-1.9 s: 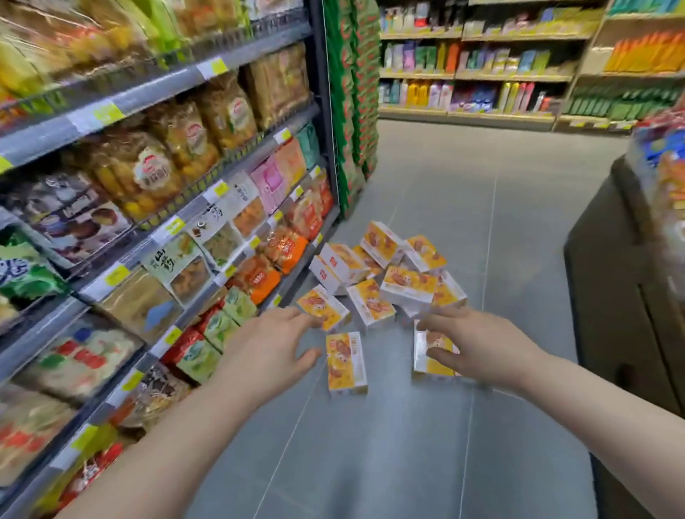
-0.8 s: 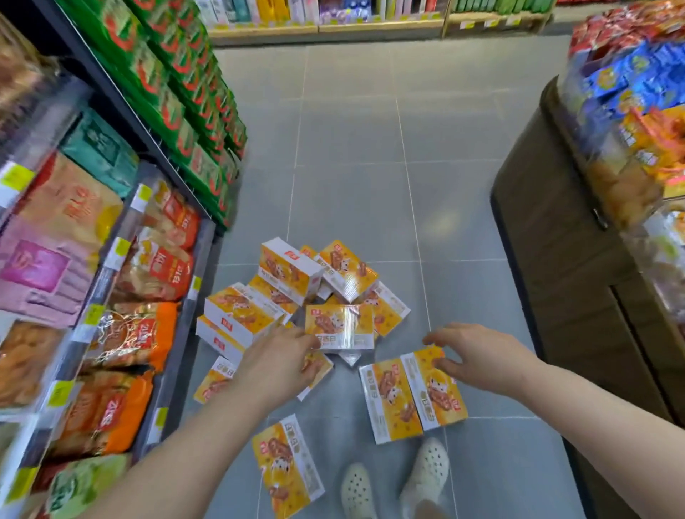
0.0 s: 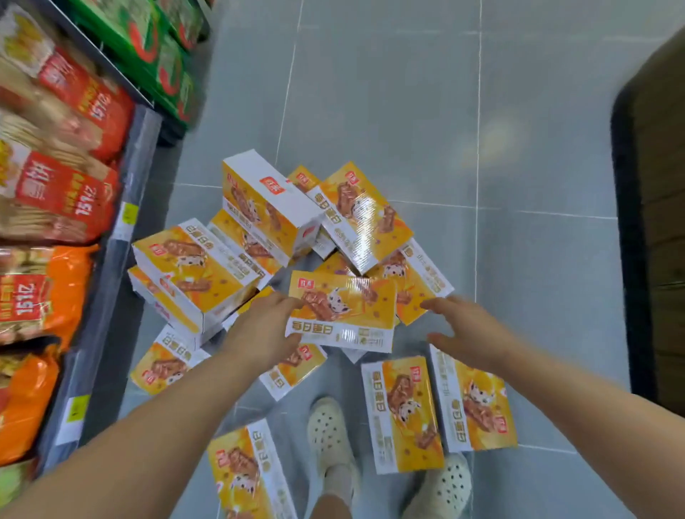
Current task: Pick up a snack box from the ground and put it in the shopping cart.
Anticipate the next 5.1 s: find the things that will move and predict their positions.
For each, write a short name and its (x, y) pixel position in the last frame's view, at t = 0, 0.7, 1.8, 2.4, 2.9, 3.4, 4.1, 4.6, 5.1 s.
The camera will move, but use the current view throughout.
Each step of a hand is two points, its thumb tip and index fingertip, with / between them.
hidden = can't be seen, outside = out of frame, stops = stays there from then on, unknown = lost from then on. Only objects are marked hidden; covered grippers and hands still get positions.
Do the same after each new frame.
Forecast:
left hand: (303, 327)/(304, 293) (314, 303)/(304, 271) unknown
right hand: (424, 330)/(411, 293) (365, 311)/(380, 282) unknown

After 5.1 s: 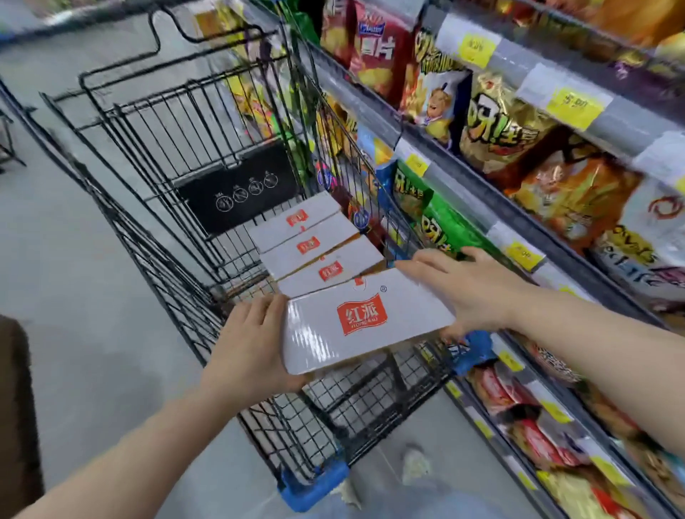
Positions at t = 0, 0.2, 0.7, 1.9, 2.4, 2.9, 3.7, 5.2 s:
yellow and white snack box: (364, 319) (354, 307) (351, 298) (353, 315) stops
left hand: (319, 378)/(279, 317) (326, 353)/(294, 288) (330, 336)/(306, 287) (346, 276)/(346, 255) outside unknown
right hand: (434, 334)/(395, 256) (416, 308)/(372, 257) (387, 274)/(358, 258) (407, 275)/(408, 274) outside unknown

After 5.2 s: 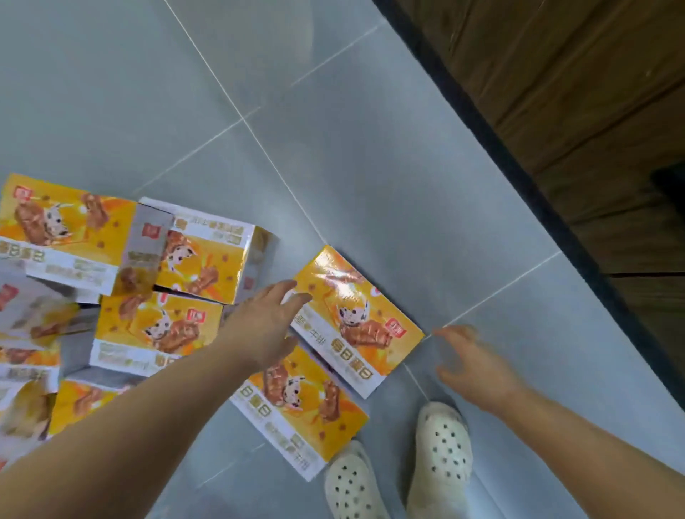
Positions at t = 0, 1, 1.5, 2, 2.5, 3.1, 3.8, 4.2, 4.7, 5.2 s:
yellow and white snack box: (352, 320) (370, 316) (276, 497) hidden hidden hidden hidden hidden hidden hidden
left hand: (299, 325)/(316, 280) (323, 334)/(306, 243) outside unknown
right hand: (433, 364)/(427, 325) (400, 364)/(439, 299) unknown

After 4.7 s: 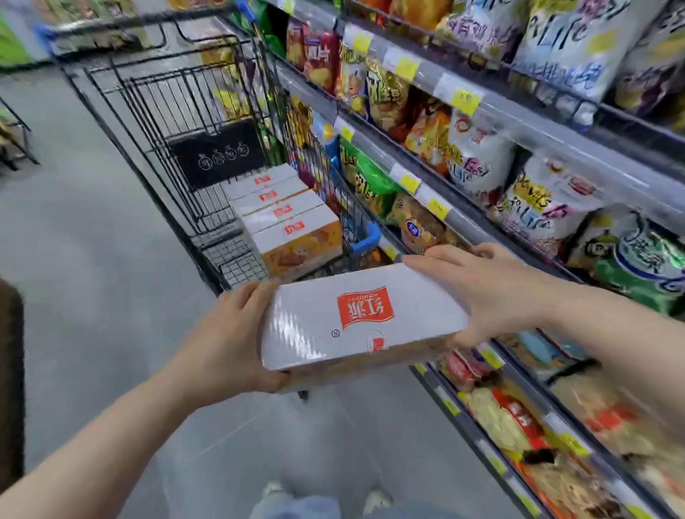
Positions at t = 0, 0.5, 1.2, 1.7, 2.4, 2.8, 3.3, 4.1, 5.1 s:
yellow and white snack box: (364, 319) (298, 216) (308, 237) (316, 261) (311, 257) (313, 256) (313, 256) hidden hidden
left hand: (298, 384)/(289, 276) (236, 235)/(234, 176) (272, 247)/(261, 214) (289, 264)/(280, 234) (289, 242)/(286, 227) (279, 179)/(284, 168) (309, 177)/(334, 154) outside unknown
right hand: (444, 345)/(399, 250) (334, 218)/(317, 156) (341, 220)/(313, 190) (346, 238)/(321, 212) (339, 229)/(327, 223) (325, 177)/(327, 177) (370, 215)/(386, 196) unknown

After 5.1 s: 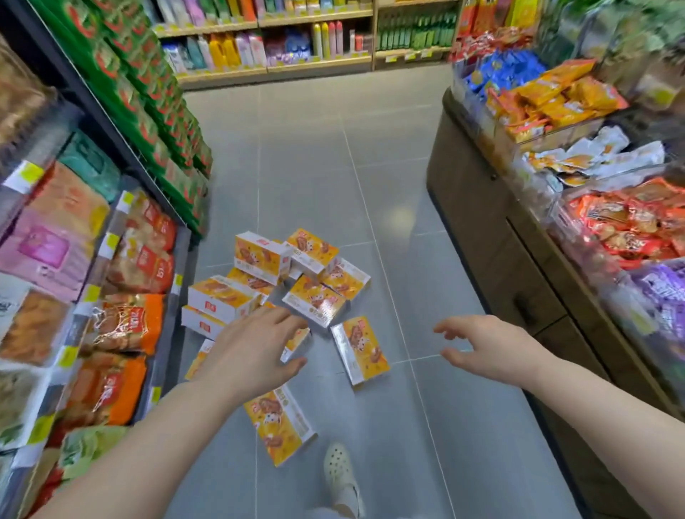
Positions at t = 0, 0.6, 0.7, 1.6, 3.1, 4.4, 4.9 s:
yellow and white snack box: (360, 349) (360, 349) (360, 349) (360, 352) (354, 215) outside hidden
left hand: (317, 344)/(321, 307) (356, 270)/(360, 257) (361, 275)/(364, 265) (370, 325)/(369, 311) (326, 237)/(310, 195) outside unknown
right hand: (435, 344)/(425, 321) (424, 285)/(419, 279) (424, 289)/(420, 286) (383, 357)/(386, 364) (382, 231)/(382, 195) outside unknown

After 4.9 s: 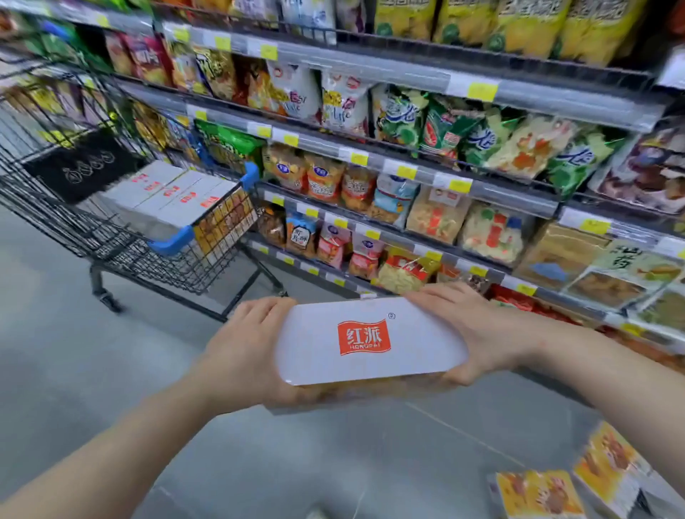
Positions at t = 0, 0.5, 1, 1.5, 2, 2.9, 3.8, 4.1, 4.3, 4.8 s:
yellow and white snack box: (366, 345) (257, 226) (220, 149) (145, 132) (113, 133) (112, 145) (111, 147) (111, 147) (111, 147) hidden
left hand: (318, 400)/(312, 293) (219, 250)/(208, 206) (198, 159)/(170, 141) (117, 136)/(97, 123) (104, 148)/(72, 127) (103, 156)/(74, 142) (89, 103)/(86, 98) (123, 108)/(134, 101) (157, 99)/(173, 89) (245, 163)/(286, 160)
right hand: (442, 379)/(394, 287) (308, 229)/(274, 193) (263, 151)/(226, 126) (188, 135)/(155, 110) (149, 132)/(118, 112) (141, 139)/(114, 126) (120, 101)/(121, 102) (163, 93)/(166, 93) (199, 100)/(202, 96) (309, 197)/(319, 180)

